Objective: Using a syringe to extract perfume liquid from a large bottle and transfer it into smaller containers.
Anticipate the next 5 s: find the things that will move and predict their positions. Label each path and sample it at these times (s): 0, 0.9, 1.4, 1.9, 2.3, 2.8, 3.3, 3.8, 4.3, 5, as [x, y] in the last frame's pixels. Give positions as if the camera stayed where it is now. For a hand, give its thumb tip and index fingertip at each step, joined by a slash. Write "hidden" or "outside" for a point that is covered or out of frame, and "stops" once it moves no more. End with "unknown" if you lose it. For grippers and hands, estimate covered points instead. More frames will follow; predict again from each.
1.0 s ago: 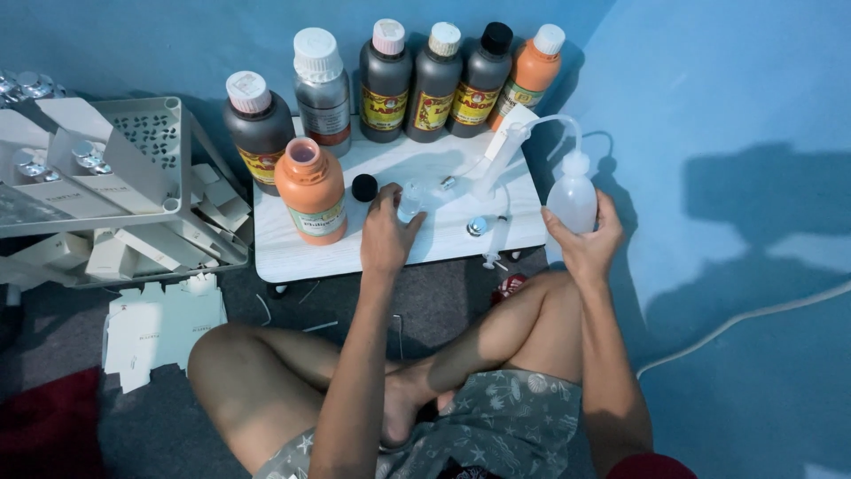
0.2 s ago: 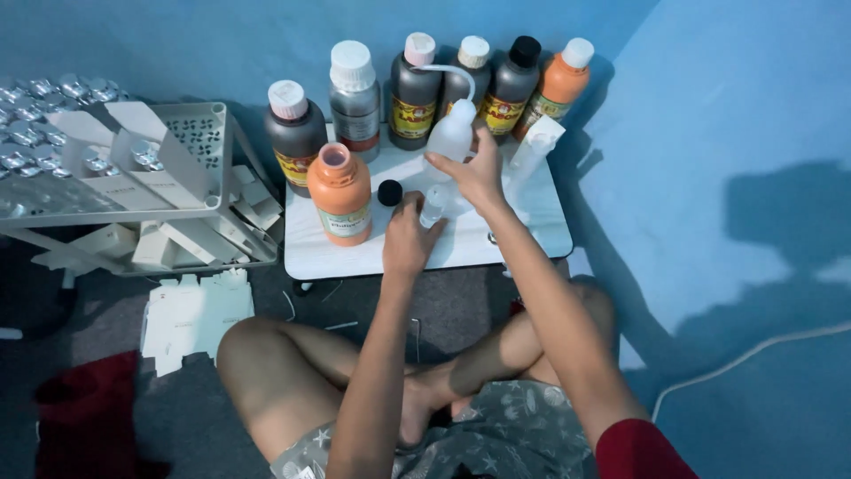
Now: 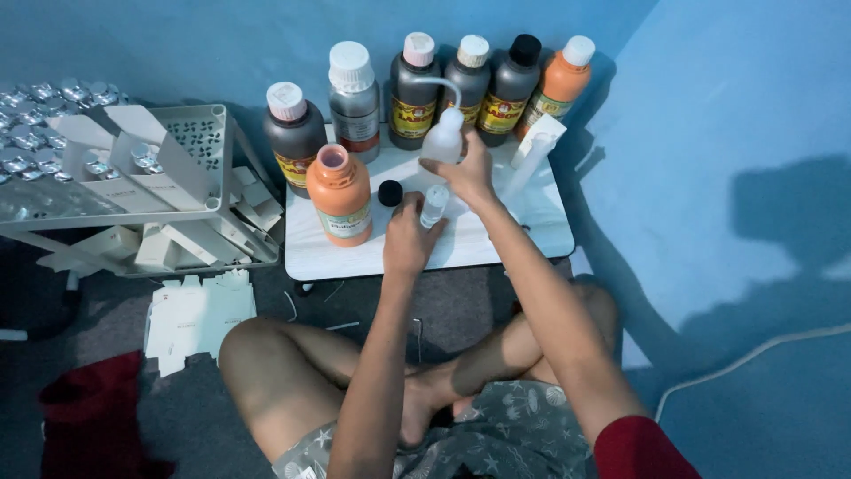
right hand: [421, 161]/[454, 127] [570, 218]/[575, 213] [565, 290]/[586, 283] [562, 309]/[573, 302] [496, 217]/[496, 204] [521, 193]/[521, 193] [558, 172]/[558, 174] [544, 141]/[546, 136] [463, 174]/[466, 171] [537, 159]/[556, 145]

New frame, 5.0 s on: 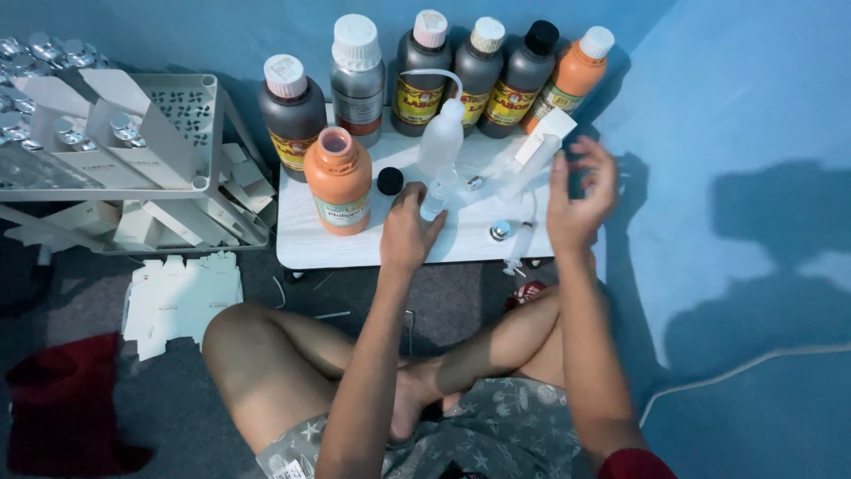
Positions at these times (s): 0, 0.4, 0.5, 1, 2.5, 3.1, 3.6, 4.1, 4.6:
right hand: [546, 157]/[567, 144] [519, 174]/[546, 157] [518, 175]/[537, 164] [526, 180]/[541, 173] [526, 184]/[544, 183] [521, 190]/[541, 186] [528, 182]/[549, 179] [528, 181]/[550, 182] [529, 176]/[546, 189]

